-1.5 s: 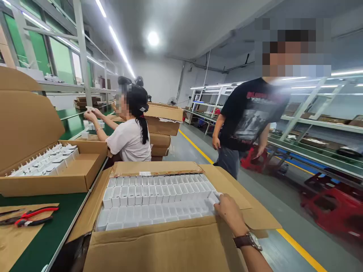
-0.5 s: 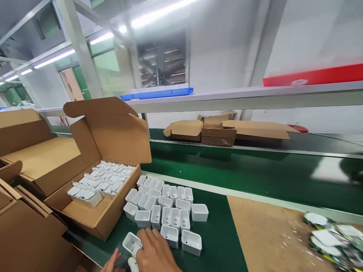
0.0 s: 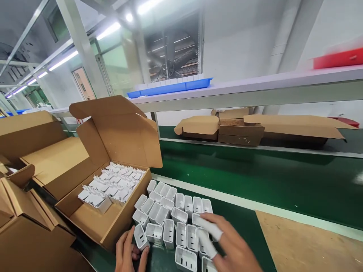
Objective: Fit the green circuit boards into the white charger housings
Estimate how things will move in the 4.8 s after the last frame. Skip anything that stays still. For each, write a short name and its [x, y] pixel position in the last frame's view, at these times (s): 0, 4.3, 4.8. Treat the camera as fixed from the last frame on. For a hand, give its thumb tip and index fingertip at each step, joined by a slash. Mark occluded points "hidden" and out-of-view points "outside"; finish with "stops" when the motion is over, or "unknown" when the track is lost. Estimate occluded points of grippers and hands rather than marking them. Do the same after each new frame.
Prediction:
left hand: [143, 243]/[135, 228] outside/[257, 268] unknown
right hand: [206, 239]/[195, 226] outside unknown

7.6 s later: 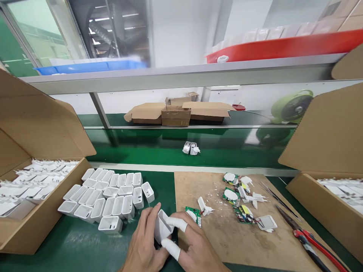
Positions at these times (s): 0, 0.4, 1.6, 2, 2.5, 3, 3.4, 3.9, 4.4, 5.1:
white charger housing: [163, 227] [166, 226] [166, 223] [168, 221] stops
green circuit board with plug cap: [193, 216] [193, 216] [194, 223] [194, 219] [197, 211] [178, 218] [176, 220] [176, 219] stops
left hand: [161, 233]/[160, 205] [160, 230]/[162, 208] [161, 228]/[167, 202] [167, 233]/[166, 202] [168, 233]/[166, 202] [166, 229]/[163, 200] [166, 228]/[166, 202] [166, 227]/[166, 201] [166, 228]/[163, 201] [166, 227]/[162, 201]
right hand: [168, 240]/[164, 223] [165, 231]/[168, 229] [201, 239]/[193, 216] [201, 220]/[194, 216] [206, 220]/[201, 202] [194, 230]/[182, 209] [197, 237]/[179, 210] [196, 242]/[180, 220] [193, 238]/[181, 224] [189, 231]/[181, 223]

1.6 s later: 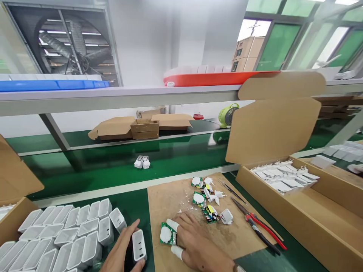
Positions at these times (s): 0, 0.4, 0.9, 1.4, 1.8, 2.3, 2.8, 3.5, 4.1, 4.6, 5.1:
green circuit board with plug cap: [167, 234] [166, 231] [170, 221] [148, 237] [146, 239] [148, 237] [147, 238] [145, 237] [145, 238] stops
left hand: [134, 254]/[139, 221] [142, 257]/[138, 221] [142, 257]/[137, 222] [140, 253]/[134, 221] [139, 252]/[137, 221] [139, 251]/[136, 221] [139, 251]/[133, 221] [139, 251]/[132, 222] [139, 251]/[132, 222] [140, 252]/[133, 222] [142, 254]/[133, 222]
right hand: [175, 249]/[166, 227] [173, 229]/[167, 226] [178, 227]/[173, 209] [165, 243]/[151, 225] [169, 250]/[149, 226] [169, 255]/[152, 237] [165, 252]/[153, 242] [161, 246]/[153, 240] [162, 245]/[151, 239] [160, 249]/[150, 239] [164, 252]/[146, 233]

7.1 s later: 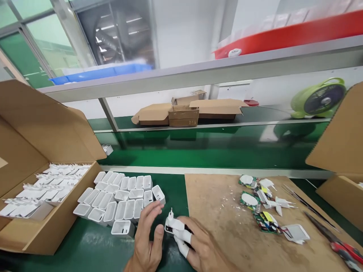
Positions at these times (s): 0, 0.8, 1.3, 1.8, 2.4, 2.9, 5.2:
white charger housing: [174, 227] [173, 228] [180, 226] [182, 222] [177, 225] [175, 222] [183, 184]
green circuit board with plug cap: [250, 201] [250, 201] [250, 201] [250, 201] [250, 201] [250, 201] [256, 215]
left hand: [158, 228]/[161, 210] [158, 220]/[164, 221] [181, 242]/[167, 213] [177, 235]/[175, 212] [172, 234]/[174, 220] [174, 234]/[176, 223] unknown
right hand: [185, 236]/[171, 228] [179, 240]/[169, 234] [186, 224]/[178, 222] [180, 227]/[179, 219] [182, 240]/[185, 226] [183, 236]/[177, 218] [268, 230]/[258, 216]

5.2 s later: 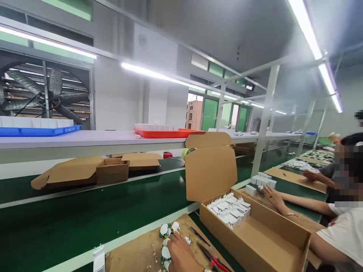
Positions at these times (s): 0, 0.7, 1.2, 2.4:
green circuit board with plug cap: [166, 253] outside outside outside
right hand: [173, 264]/[166, 252] [238, 173]/[228, 181] outside outside

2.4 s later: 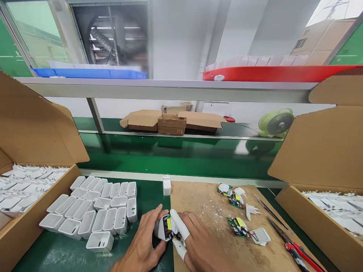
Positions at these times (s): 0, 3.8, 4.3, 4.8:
white charger housing: [162, 228] hidden hidden [157, 220]

